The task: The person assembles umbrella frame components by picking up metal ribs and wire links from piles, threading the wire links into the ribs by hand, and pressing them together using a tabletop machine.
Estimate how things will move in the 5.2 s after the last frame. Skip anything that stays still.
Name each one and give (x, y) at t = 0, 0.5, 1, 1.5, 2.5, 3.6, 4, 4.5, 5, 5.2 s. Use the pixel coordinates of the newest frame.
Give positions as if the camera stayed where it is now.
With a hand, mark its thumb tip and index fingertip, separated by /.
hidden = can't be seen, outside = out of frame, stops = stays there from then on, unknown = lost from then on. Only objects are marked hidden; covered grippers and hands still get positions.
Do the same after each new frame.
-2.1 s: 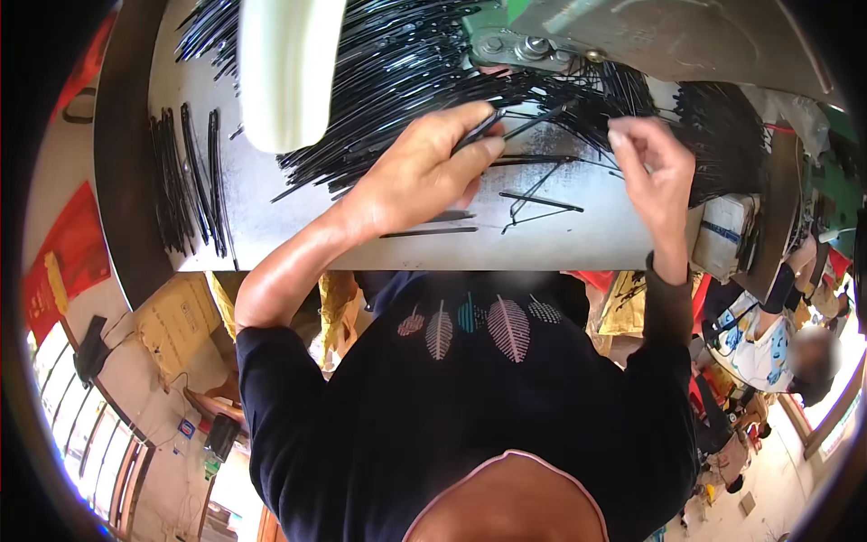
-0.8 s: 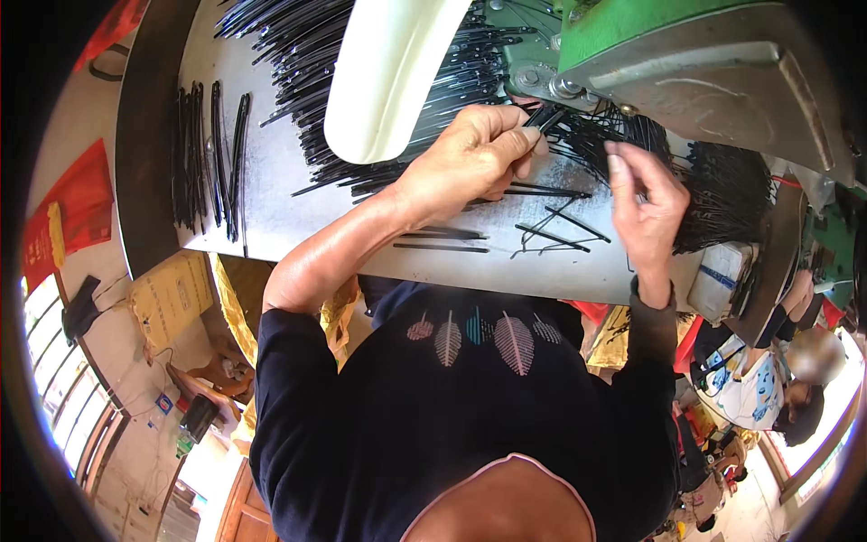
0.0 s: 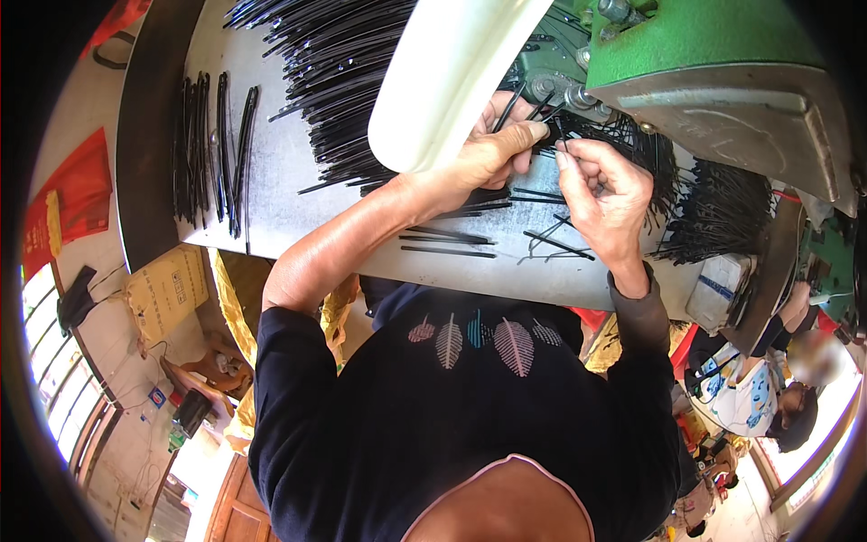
short black hinged rib: (523, 111) (529, 118) (527, 120) (569, 100) (560, 94) (543, 171) (552, 190) hidden hidden hidden
thin wire link: (562, 138) (562, 139) (559, 135) (599, 117) (596, 117) hidden hidden hidden hidden hidden
short black hinged rib: (536, 198) (536, 198) (536, 198) (536, 198) (536, 198) (536, 198) (536, 198) (567, 200) (499, 165) (511, 153)
thin wire link: hidden hidden hidden hidden hidden (628, 230) (636, 202) (607, 200) (582, 183) (567, 180)
left hand: (544, 126)/(544, 141) (556, 138)/(554, 145) (551, 138)/(552, 135) (581, 108)/(546, 139) (571, 109)/(542, 110) (534, 193)/(534, 176) (553, 198)/(533, 201) (559, 221)/(552, 210) (531, 174)/(527, 176) (546, 166)/(543, 188)
right hand: (561, 157)/(564, 148) (560, 155)/(562, 146) (558, 153)/(559, 144) (595, 133)/(591, 132) (602, 128)/(588, 132) (636, 246)/(641, 246) (630, 216)/(639, 206) (608, 208)/(610, 199) (593, 196)/(600, 187) (583, 198)/(587, 190)

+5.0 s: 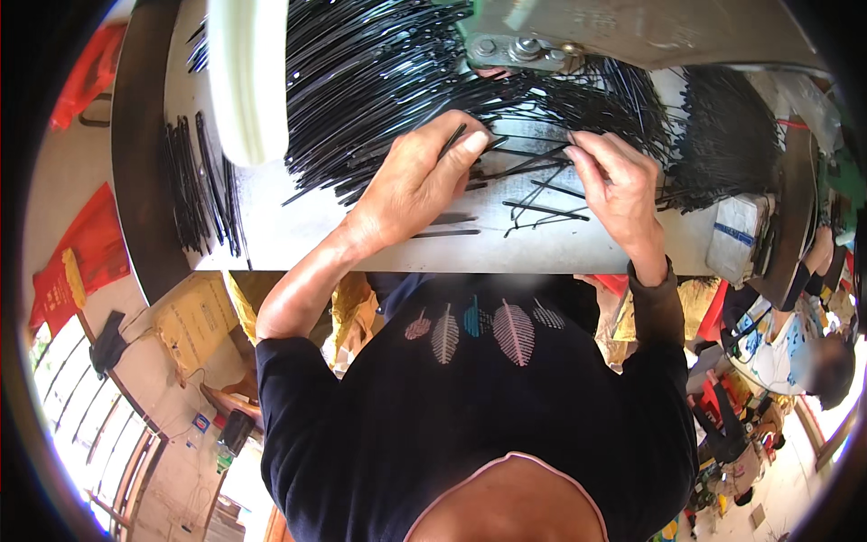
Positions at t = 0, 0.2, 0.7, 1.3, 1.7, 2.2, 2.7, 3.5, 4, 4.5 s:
short black hinged rib: (467, 141) (474, 126) (479, 122) (491, 120) (502, 117) (496, 106) (516, 56) (517, 54) (519, 88) (531, 151)
thin wire link: (553, 141) (532, 140) (529, 136) (519, 129) (525, 116) (521, 109) (546, 63) (541, 57) hidden hidden
left hand: (484, 140)/(487, 145) (497, 129)/(504, 153) (499, 129)/(509, 142) (498, 133)/(497, 145) (504, 133)/(493, 149) (507, 109)/(499, 144) (530, 58)/(524, 83) (523, 59)/(514, 82) (518, 110)/(504, 150) (514, 213)/(517, 173)
right hand: (569, 152)/(573, 141) (554, 156)/(556, 146) (530, 156)/(533, 147) (523, 144)/(523, 140) (526, 127)/(525, 127) (524, 121)/(525, 123) (550, 72)/(542, 71) (548, 70)/(539, 71) (577, 72)/(555, 74) (593, 139)/(591, 121)

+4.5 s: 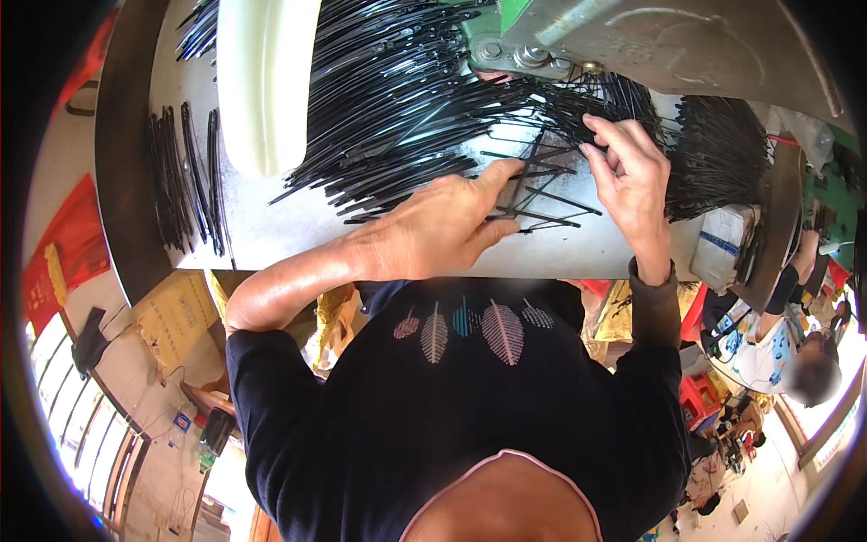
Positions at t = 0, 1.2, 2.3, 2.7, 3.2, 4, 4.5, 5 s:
short black metal rib: hidden (555, 173) (471, 85) (477, 82) (516, 77) (531, 67) hidden hidden
thin wire link: hidden (617, 124) (518, 103) (527, 98) (541, 85) (549, 83) hidden hidden
left hand: (511, 219)/(515, 179) (540, 190)/(534, 175) (497, 90)/(497, 97) (502, 84)/(504, 81) (500, 94)/(515, 68) (496, 90)/(509, 59) (520, 204)/(525, 174) (506, 110)/(499, 85)
right hand: (590, 147)/(590, 130) (617, 132)/(624, 126) (526, 128)/(526, 115) (530, 120)/(530, 108) (545, 102)/(539, 97) (554, 86)/(538, 89) (553, 132)/(560, 128) (569, 139)/(580, 130)

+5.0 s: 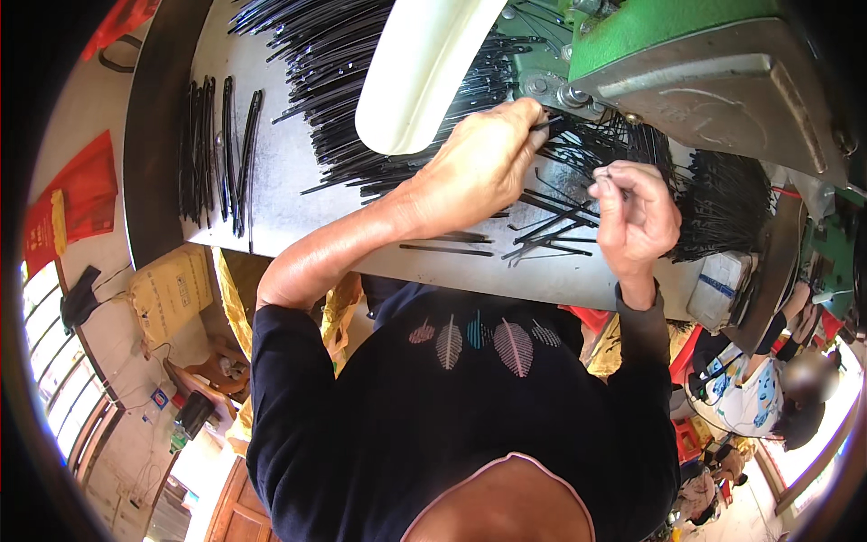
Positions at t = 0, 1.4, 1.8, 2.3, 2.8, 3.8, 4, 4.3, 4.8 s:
short black metal rib: (545, 123) (544, 112) (560, 94) (565, 95) (580, 99) (527, 158) (575, 149) (570, 139) (558, 128)
thin wire link: (603, 176) (539, 160) (570, 133) (577, 128) (589, 119) hidden hidden hidden hidden
left hand: (548, 141)/(544, 118) (543, 123)/(550, 120) (560, 103)/(550, 108) (562, 105)/(551, 106) (550, 115)/(553, 107) (430, 80)/(420, 66) (424, 57)/(422, 47) (519, 110)/(535, 83) (532, 113)/(538, 62)
right hand: (598, 175)/(610, 168) (547, 173)/(550, 163) (569, 144)/(570, 126) (569, 139)/(571, 124) (582, 132)/(578, 123) (529, 155)/(521, 153) (567, 157)/(566, 143) (563, 152)/(584, 134) (561, 149)/(572, 132)

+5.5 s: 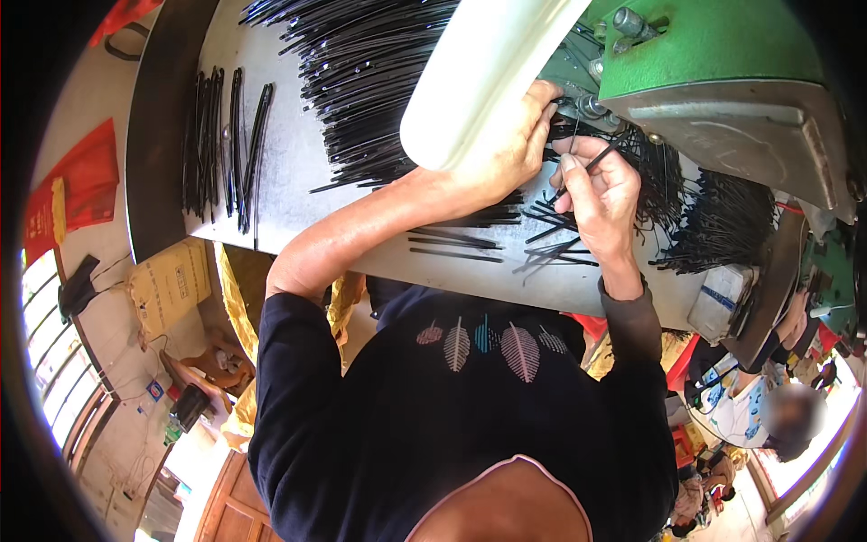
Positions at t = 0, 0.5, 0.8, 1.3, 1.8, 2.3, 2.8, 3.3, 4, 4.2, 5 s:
short black metal rib: (588, 168) (609, 164) (612, 158) (561, 147) (558, 138) hidden hidden hidden hidden hidden hidden
long black umbrella rib: (558, 103) (594, 110) (599, 113) (538, 130) (520, 132) (592, 102) (598, 103) (594, 101) (552, 83) (605, 155) (533, 173)
left hand: (544, 113)/(548, 96) (568, 119)/(579, 110) (562, 129)/(584, 106) (510, 147)/(513, 155) (480, 145)/(477, 154) (546, 80)/(556, 86) (547, 68)/(557, 81) (543, 73)/(552, 83) (539, 57)/(549, 72) (563, 101)/(570, 111) (569, 134)/(569, 140)
right hand: (564, 158)/(558, 147) (585, 155)/(578, 146) (586, 152)/(578, 146) (595, 134)/(572, 130) (601, 126)/(563, 112) (677, 148)/(655, 122) (679, 148)/(656, 122) (676, 145)/(650, 127) (668, 165)/(629, 162) (697, 191)/(699, 182) (582, 137)/(584, 134)

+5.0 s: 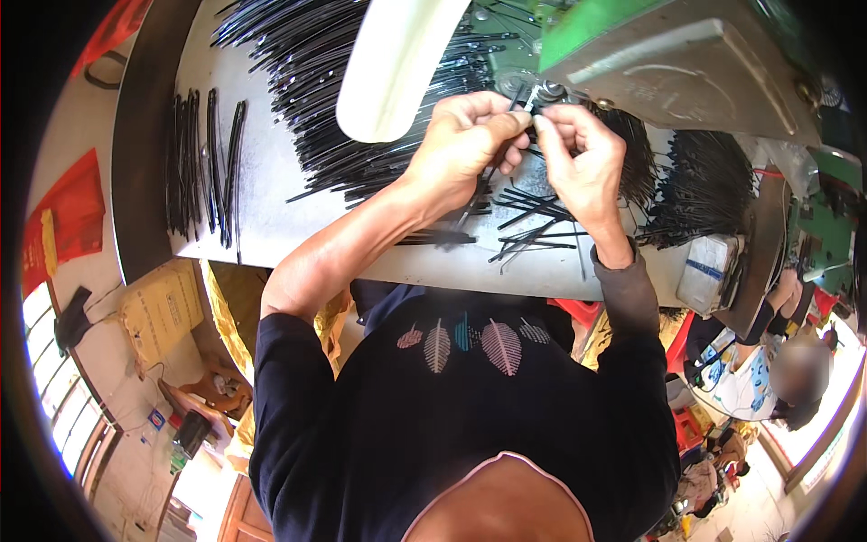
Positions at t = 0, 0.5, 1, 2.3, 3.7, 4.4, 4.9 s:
long black umbrella rib: (496, 160) (490, 161) (493, 163) (488, 167) (499, 183) (274, 197) (274, 197)
left hand: (527, 118)/(528, 124) (529, 116)/(531, 95) (541, 113)/(550, 86) (540, 113)/(548, 93) (561, 101)/(554, 90) (297, 82)/(293, 51) (536, 190)/(521, 192)
right hand: (542, 121)/(543, 117) (555, 111)/(550, 113) (568, 106)/(559, 106) (571, 106)/(555, 108) (561, 132)/(530, 171) (547, 203)/(551, 197) (543, 200)/(537, 188)

